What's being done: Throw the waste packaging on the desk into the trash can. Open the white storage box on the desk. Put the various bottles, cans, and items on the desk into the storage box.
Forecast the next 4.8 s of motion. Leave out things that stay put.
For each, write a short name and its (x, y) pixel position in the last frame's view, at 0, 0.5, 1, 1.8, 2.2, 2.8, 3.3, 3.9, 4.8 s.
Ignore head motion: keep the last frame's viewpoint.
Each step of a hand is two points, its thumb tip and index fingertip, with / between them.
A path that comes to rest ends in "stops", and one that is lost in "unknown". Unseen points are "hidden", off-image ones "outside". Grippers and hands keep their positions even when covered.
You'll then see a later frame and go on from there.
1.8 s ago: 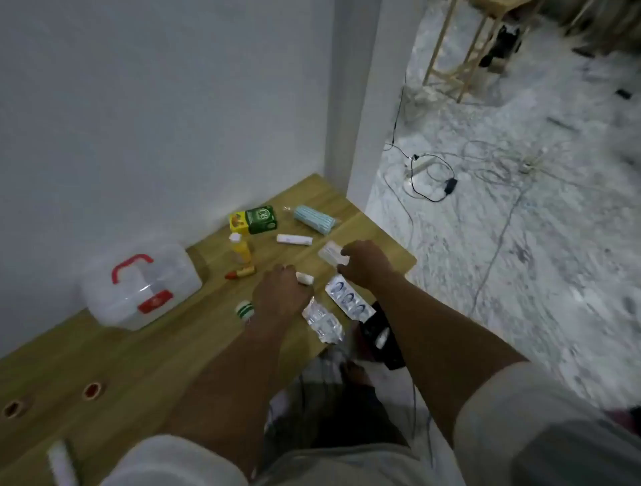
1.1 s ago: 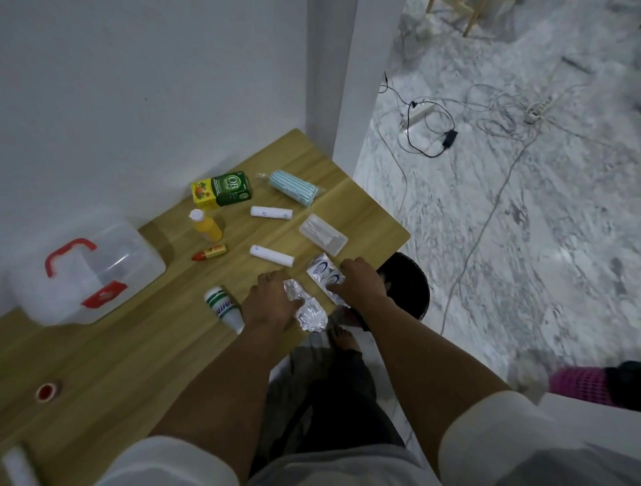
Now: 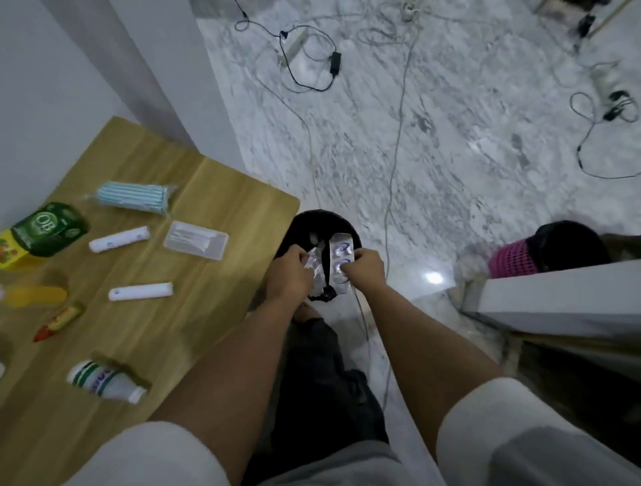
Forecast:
printed silver blister pack: (342, 262) (316, 279) hidden hidden hidden hidden hidden hidden hidden
white first aid storage box with clear lid: outside outside outside outside (9, 457) (6, 467) (23, 440) (18, 434) (21, 417)
green and yellow carton: (40, 235) (40, 235) (40, 235) (40, 235) (40, 235) (40, 235) (40, 235) (40, 235) (27, 258)
left hand: (307, 269)/(305, 260) (301, 222)/(288, 208) outside outside outside outside outside outside outside
right hand: (348, 273)/(357, 268) (308, 233)/(320, 221) outside outside outside outside outside outside (54, 242)/(36, 220)

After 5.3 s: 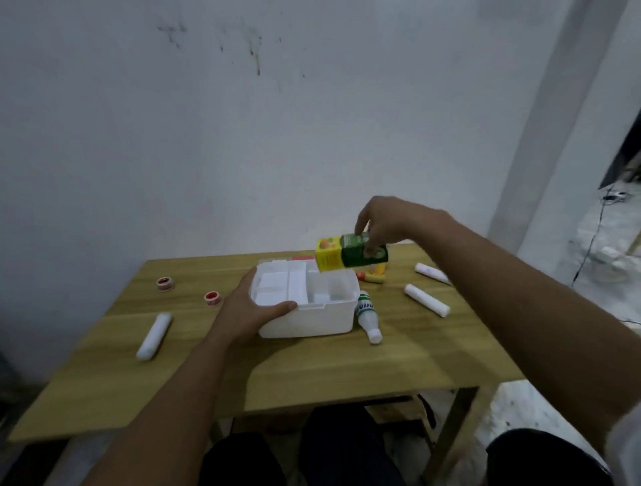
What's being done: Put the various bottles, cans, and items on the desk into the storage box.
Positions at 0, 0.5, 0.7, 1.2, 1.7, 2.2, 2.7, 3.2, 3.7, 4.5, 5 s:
green and yellow carton: (352, 252) (313, 289) (309, 291) (315, 296) stops
small clear plastic case: (491, 308) (491, 308) (491, 308) (486, 309) (425, 244) (316, 283) (315, 290) (313, 289) (313, 289) hidden hidden
blue pack of cotton swabs: (465, 265) (465, 265) (465, 265) (465, 265) (465, 265) (465, 265) (465, 265) (465, 265) (464, 259) (329, 285) (321, 297)
right hand: (367, 257)/(359, 237) (317, 301)/(313, 285) (310, 301)/(305, 290) (468, 291)/(485, 283) (425, 265)/(439, 247) (317, 296)/(318, 276) (315, 296)/(310, 282) (346, 251)/(349, 240) (473, 276)/(479, 270) (357, 284)/(346, 273) (330, 301)/(326, 292)

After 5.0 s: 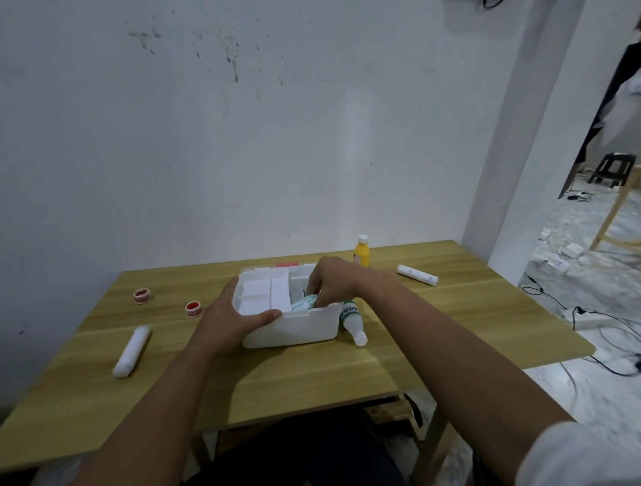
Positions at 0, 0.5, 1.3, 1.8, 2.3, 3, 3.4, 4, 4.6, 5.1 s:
yellow bottle with white cap: (362, 253) (362, 253) (360, 257) (356, 256) (313, 258) (314, 284) stops
white bottle with green label: (353, 322) (353, 322) (353, 322) (353, 322) (353, 322) (353, 322) (353, 320) (345, 258) (318, 279) (327, 292)
right hand: (315, 306)/(310, 297) (302, 309)/(300, 301) (360, 252)/(365, 239) (358, 248)/(357, 239) (316, 242)/(318, 232) (364, 254)/(366, 251) (351, 339)/(367, 331) (350, 246)/(351, 236) (322, 268)/(321, 256) (328, 267)/(330, 258)

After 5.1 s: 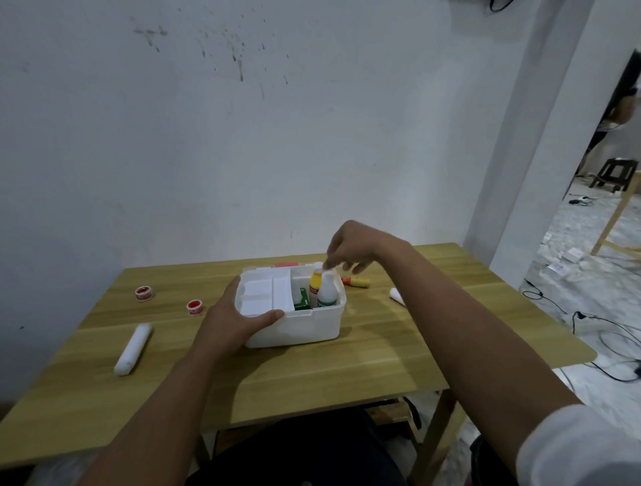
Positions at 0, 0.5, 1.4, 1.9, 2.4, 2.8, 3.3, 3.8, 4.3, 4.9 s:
small yellow tube with red cap: (356, 282) (352, 284) (309, 295) (309, 297) (315, 294) (320, 292) stops
white gauze roll: (398, 297) (398, 297) (398, 297) (398, 297) (398, 297) (398, 297) (410, 305) (415, 289) (363, 251) (334, 258)
white gauze roll with blue print: (416, 276) (416, 276) (416, 276) (416, 276) (416, 276) (416, 276) (416, 276) (406, 272) (373, 244) (342, 252)
right hand: (330, 268)/(333, 259) (351, 281)/(353, 278) (316, 283)/(307, 284) (310, 276)/(304, 276) (314, 294)/(310, 293) (334, 255)/(330, 255) (406, 303)/(407, 276) (398, 281)/(416, 279) (356, 246)/(360, 228) (329, 262)/(337, 233)

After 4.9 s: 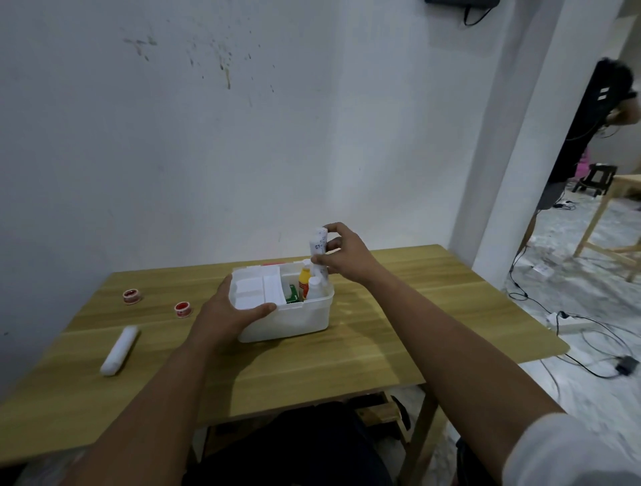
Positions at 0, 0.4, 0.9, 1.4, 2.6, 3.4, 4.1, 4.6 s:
white first aid storage box with clear lid: (281, 302) (282, 302) (281, 302) (282, 302) (292, 296) (298, 295) stops
white gauze roll: (317, 258) (316, 269) (316, 266) (319, 272) (333, 277) hidden hidden hidden
white gauze roll with blue print: (322, 250) (322, 265) (321, 267) (324, 276) (337, 281) hidden hidden hidden
long white bandage roll: (119, 351) (119, 351) (119, 351) (119, 351) (119, 351) (122, 353) (285, 278) (286, 284)
left hand: (273, 305)/(239, 272) (272, 305)/(238, 272) (273, 305)/(242, 271) (274, 306)/(239, 274) (284, 299)/(261, 267) (135, 341)/(121, 341) (292, 272)/(274, 267) (244, 246)/(243, 255)
right hand: (314, 262)/(321, 234) (315, 278)/(317, 256) (312, 272)/(316, 268) (319, 272)/(311, 258) (317, 305)/(328, 260) (317, 307)/(324, 259) (319, 306)/(330, 258) (322, 305)/(329, 260)

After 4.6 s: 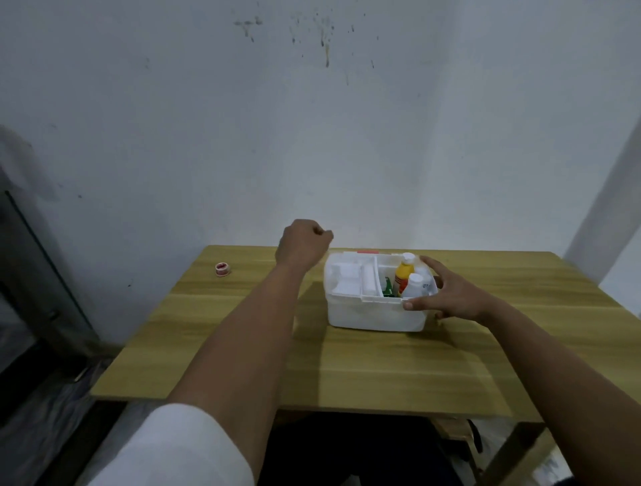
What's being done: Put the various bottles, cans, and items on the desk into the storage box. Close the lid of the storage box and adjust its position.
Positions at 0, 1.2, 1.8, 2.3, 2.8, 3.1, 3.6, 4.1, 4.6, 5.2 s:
red and white tape roll: hidden hidden (277, 286) (339, 280) (344, 286) (348, 290) stops
red and white tape roll: (221, 268) (233, 276) (269, 278) (330, 269) (338, 277) (332, 277) (340, 281) stops
left hand: (328, 235)/(326, 244) (243, 281)/(236, 273) (289, 295)/(279, 281) (354, 291)/(342, 270) (364, 292)/(352, 276) (352, 289)/(344, 285) (331, 248)/(330, 253) (337, 227)/(338, 252) (327, 191)/(332, 213) (354, 251)/(343, 251)
right hand: (406, 308)/(416, 258) (406, 309)/(418, 256) (405, 309)/(419, 258) (405, 310)/(415, 260) (404, 309)/(417, 260) (406, 310)/(417, 260) (428, 236)/(422, 258) (410, 238)/(408, 269) (428, 199)/(414, 217) (420, 249)/(414, 254)

